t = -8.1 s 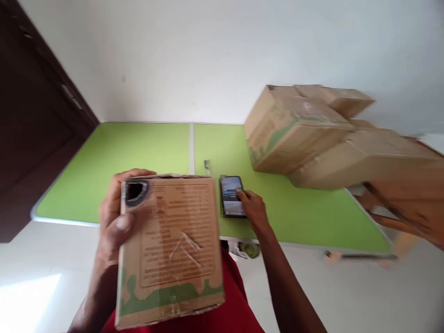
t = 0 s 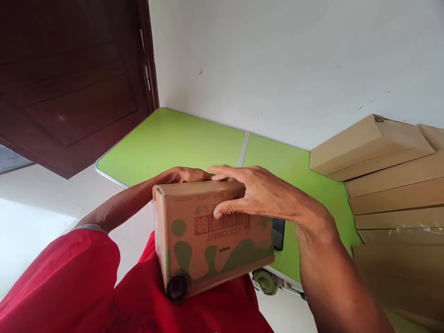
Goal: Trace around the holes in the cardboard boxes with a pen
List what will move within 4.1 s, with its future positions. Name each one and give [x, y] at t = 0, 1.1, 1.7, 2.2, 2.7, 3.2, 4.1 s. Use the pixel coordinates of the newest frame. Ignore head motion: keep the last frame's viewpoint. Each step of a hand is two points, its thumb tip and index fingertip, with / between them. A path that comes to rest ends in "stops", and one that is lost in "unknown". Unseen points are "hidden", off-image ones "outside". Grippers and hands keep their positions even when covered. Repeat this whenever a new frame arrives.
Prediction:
coconut-print cardboard box marked 2422: [214, 239] [191, 195] [196, 203] [238, 224] [238, 224] [238, 223] [227, 220]
pen with black grip: hidden hidden [254, 187] hidden hidden hidden [263, 185]
left hand: [207, 198]/[199, 191] [145, 183]/[149, 136] [168, 157]/[185, 125] [226, 171]/[238, 156] [240, 176]/[243, 150] [231, 189]/[241, 151] [217, 171]/[214, 153]
right hand: [205, 211]/[206, 171] [227, 155]/[235, 189] [220, 193]/[222, 188] [281, 159]/[260, 168] [242, 183]/[244, 180] [235, 178]/[239, 180] [263, 192]/[264, 194]

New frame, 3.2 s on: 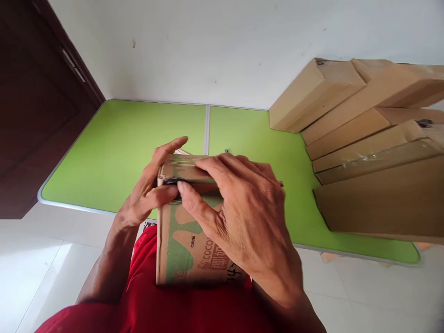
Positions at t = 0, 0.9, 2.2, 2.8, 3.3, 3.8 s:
coconut-print cardboard box marked 2422: [194, 231] [193, 220] [193, 223] [196, 221] [178, 218] [183, 221]
pen with black grip: hidden [230, 160] [240, 186] [294, 153] [228, 146] [226, 153]
left hand: [178, 192]/[185, 139] [164, 172]/[163, 147] [176, 201]/[166, 148] [168, 198]/[162, 149] [151, 182]/[152, 156] [156, 182]/[154, 155]
right hand: [177, 179]/[189, 175] [232, 167]/[233, 168] [202, 183]/[191, 178] [249, 139]/[239, 147] [221, 151]/[226, 152] [233, 160]/[243, 160]

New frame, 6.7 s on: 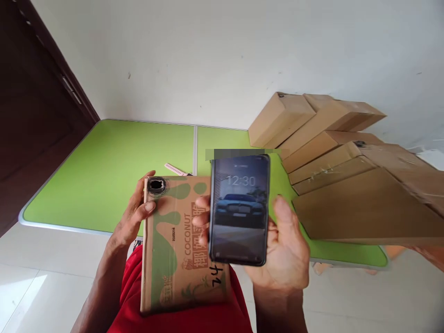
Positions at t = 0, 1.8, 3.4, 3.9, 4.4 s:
coconut-print cardboard box marked 2422: [182, 242] [25, 204] [98, 100] [83, 99] [83, 99]
black smartphone: [239, 209] [232, 204] stops
left hand: [150, 200]/[154, 173] [125, 211]/[28, 217] unknown
right hand: [273, 191]/[218, 192] [129, 212]/[131, 186] [119, 131]/[127, 120] [152, 139]/[156, 131] outside

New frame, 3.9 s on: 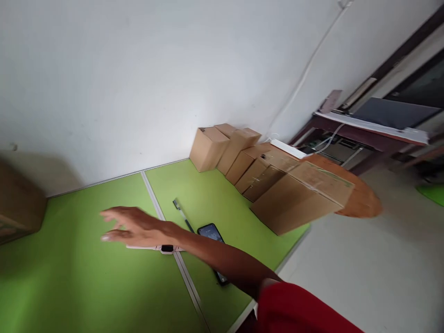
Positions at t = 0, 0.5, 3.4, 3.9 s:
cardboard box with scratched text panel: [302, 196] [302, 196] [162, 326] [178, 306]
right hand: [94, 244]/[95, 220] [407, 203]/[343, 194] [208, 328]/[187, 254] outside/[194, 284]

